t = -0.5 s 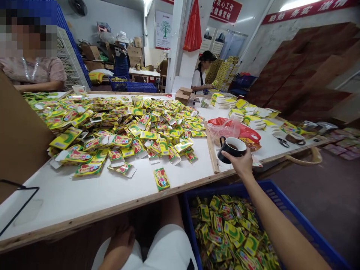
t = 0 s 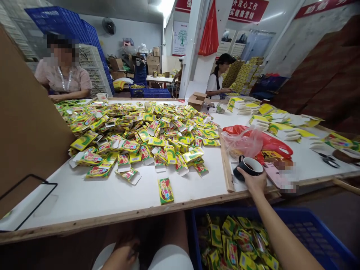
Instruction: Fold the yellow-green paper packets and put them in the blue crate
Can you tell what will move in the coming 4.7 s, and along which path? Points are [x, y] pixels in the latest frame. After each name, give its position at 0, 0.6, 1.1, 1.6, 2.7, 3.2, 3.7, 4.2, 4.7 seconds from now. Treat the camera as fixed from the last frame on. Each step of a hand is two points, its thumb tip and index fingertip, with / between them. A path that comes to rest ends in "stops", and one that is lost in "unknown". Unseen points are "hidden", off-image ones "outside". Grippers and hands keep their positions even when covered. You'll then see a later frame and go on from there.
yellow-green paper packet: [129, 175] [129, 175] [129, 175] [129, 175] [135, 198] [130, 199] [126, 196] [124, 199] [124, 201]
yellow-green paper packet: hidden hidden hidden [109, 188] [100, 192] stops
yellow-green paper packet: hidden hidden hidden [181, 164] [188, 178] stops
right hand: [239, 169]/[260, 169] [237, 176]/[259, 173] [185, 160]/[194, 154] [177, 172]/[185, 163] [143, 191]/[150, 187] [146, 191]/[147, 183] [142, 186]/[142, 181] [139, 190]/[140, 187] [140, 189]/[140, 189]

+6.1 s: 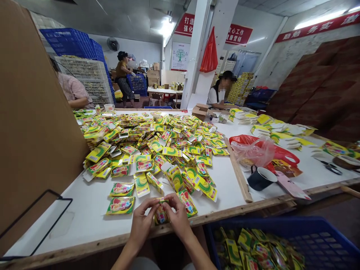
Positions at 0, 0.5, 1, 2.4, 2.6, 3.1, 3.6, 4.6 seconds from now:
yellow-green paper packet: [161, 212] [163, 210] [224, 212] hidden hidden hidden hidden hidden
yellow-green paper packet: [120, 205] [120, 205] [121, 206] [168, 210] [168, 210] [168, 211] [206, 212] hidden
yellow-green paper packet: [188, 204] [188, 204] [188, 204] [188, 204] [188, 204] [188, 204] [188, 204] [179, 201]
left hand: [158, 207]/[160, 204] [164, 210]/[162, 199] [138, 206]/[134, 196] [166, 201]/[167, 198] [167, 200]/[167, 198] [165, 204]/[166, 202] [163, 206]/[162, 195] [173, 199]/[169, 188]
right hand: [164, 204]/[164, 202] [168, 203]/[168, 200] [228, 212]/[228, 202] [173, 199]/[171, 196] [172, 198]/[170, 197] [173, 202]/[170, 200] [209, 204]/[206, 201] [180, 200]/[183, 190]

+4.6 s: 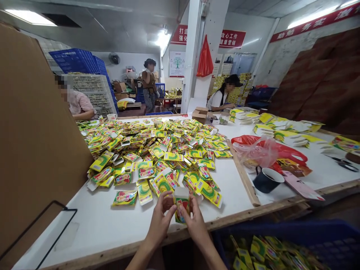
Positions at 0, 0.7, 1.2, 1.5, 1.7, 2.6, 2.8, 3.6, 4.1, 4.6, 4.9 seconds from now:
yellow-green paper packet: [182, 207] [174, 218] [172, 215] [170, 217] [170, 217] [254, 240] hidden hidden hidden hidden hidden
yellow-green paper packet: hidden [166, 188] [166, 188] [166, 188] [166, 188] [166, 188] [166, 188] [173, 208] [169, 217] stops
left hand: [175, 205]/[171, 194] [165, 226]/[171, 216] [165, 213]/[167, 206] [167, 210]/[168, 208] [167, 209]/[167, 206] [151, 197]/[161, 187] [152, 192]/[158, 188] [166, 204]/[165, 198] [164, 208]/[163, 205] [166, 206]/[167, 205] [166, 203]/[167, 204]
right hand: [182, 206]/[186, 195] [183, 222]/[180, 213] [178, 208]/[177, 205] [174, 208]/[173, 205] [173, 207]/[172, 205] [262, 237]/[259, 228] [237, 235]/[234, 227] [178, 205]/[182, 197] [173, 208]/[170, 203] [172, 204]/[169, 206] [170, 201]/[169, 203]

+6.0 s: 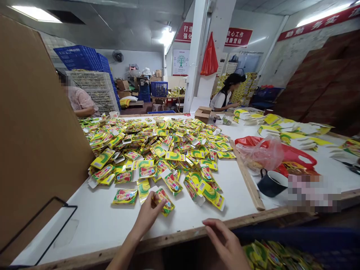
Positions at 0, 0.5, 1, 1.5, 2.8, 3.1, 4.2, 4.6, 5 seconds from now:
yellow-green paper packet: [163, 201] [167, 215] [164, 217] [162, 216] hidden hidden hidden hidden hidden
yellow-green paper packet: [193, 191] [193, 191] [193, 191] [193, 191] [196, 189] [178, 217] [168, 219] [168, 220] [237, 239]
left hand: [165, 200]/[159, 202] [164, 212]/[161, 197] [161, 206]/[160, 197] [163, 203]/[162, 201] [160, 210]/[157, 200] [173, 219]/[171, 203] [165, 209]/[166, 206] [165, 212]/[165, 208] [163, 212]/[164, 205]
right hand: [206, 228]/[202, 225] [174, 208]/[174, 199] [171, 201]/[170, 195] [167, 201]/[166, 201] [200, 189]/[201, 190] [178, 203]/[176, 201] [171, 206]/[170, 206] [171, 208]/[169, 207] [231, 218]/[230, 218]

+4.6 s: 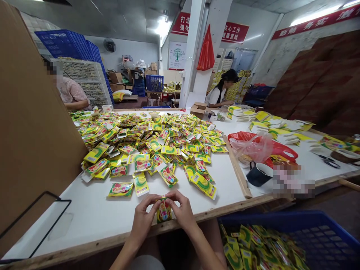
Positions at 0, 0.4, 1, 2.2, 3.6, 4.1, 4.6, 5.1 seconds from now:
yellow-green paper packet: [164, 209] [227, 222] hidden hidden hidden hidden hidden hidden
yellow-green paper packet: [205, 186] [205, 186] [178, 198] [165, 208] [267, 250] hidden hidden hidden
yellow-green paper packet: [141, 184] [141, 184] [141, 184] [141, 184] [143, 187] [165, 207] stops
left hand: [160, 202]/[161, 198] [159, 202]/[160, 196] [170, 212]/[170, 198] [161, 198]/[161, 197] [142, 189]/[144, 185] [162, 204]/[160, 196] [162, 202]/[164, 197] [162, 198]/[163, 197]
right hand: [167, 198]/[165, 197] [222, 204]/[221, 205] [180, 200]/[184, 191] [167, 193]/[167, 195] [266, 219]/[268, 213] [172, 202]/[170, 195] [170, 197]/[166, 195] [168, 195]/[166, 196]

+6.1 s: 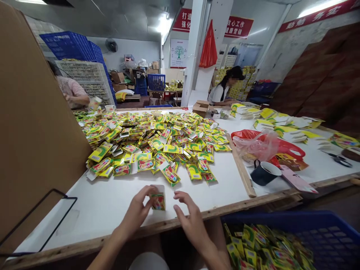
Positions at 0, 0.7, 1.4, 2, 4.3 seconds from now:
yellow-green paper packet: [157, 200] [166, 206] [165, 207] hidden hidden
yellow-green paper packet: [170, 174] [170, 174] [170, 174] [170, 174] [173, 202]
left hand: [155, 197]/[157, 193] [162, 198]/[163, 193] [162, 200]/[164, 198] [170, 176]/[162, 169] unknown
right hand: [177, 206]/[174, 199] [171, 196]/[168, 192] [168, 197]/[166, 196] [230, 212]/[227, 210] [172, 193]/[170, 190]

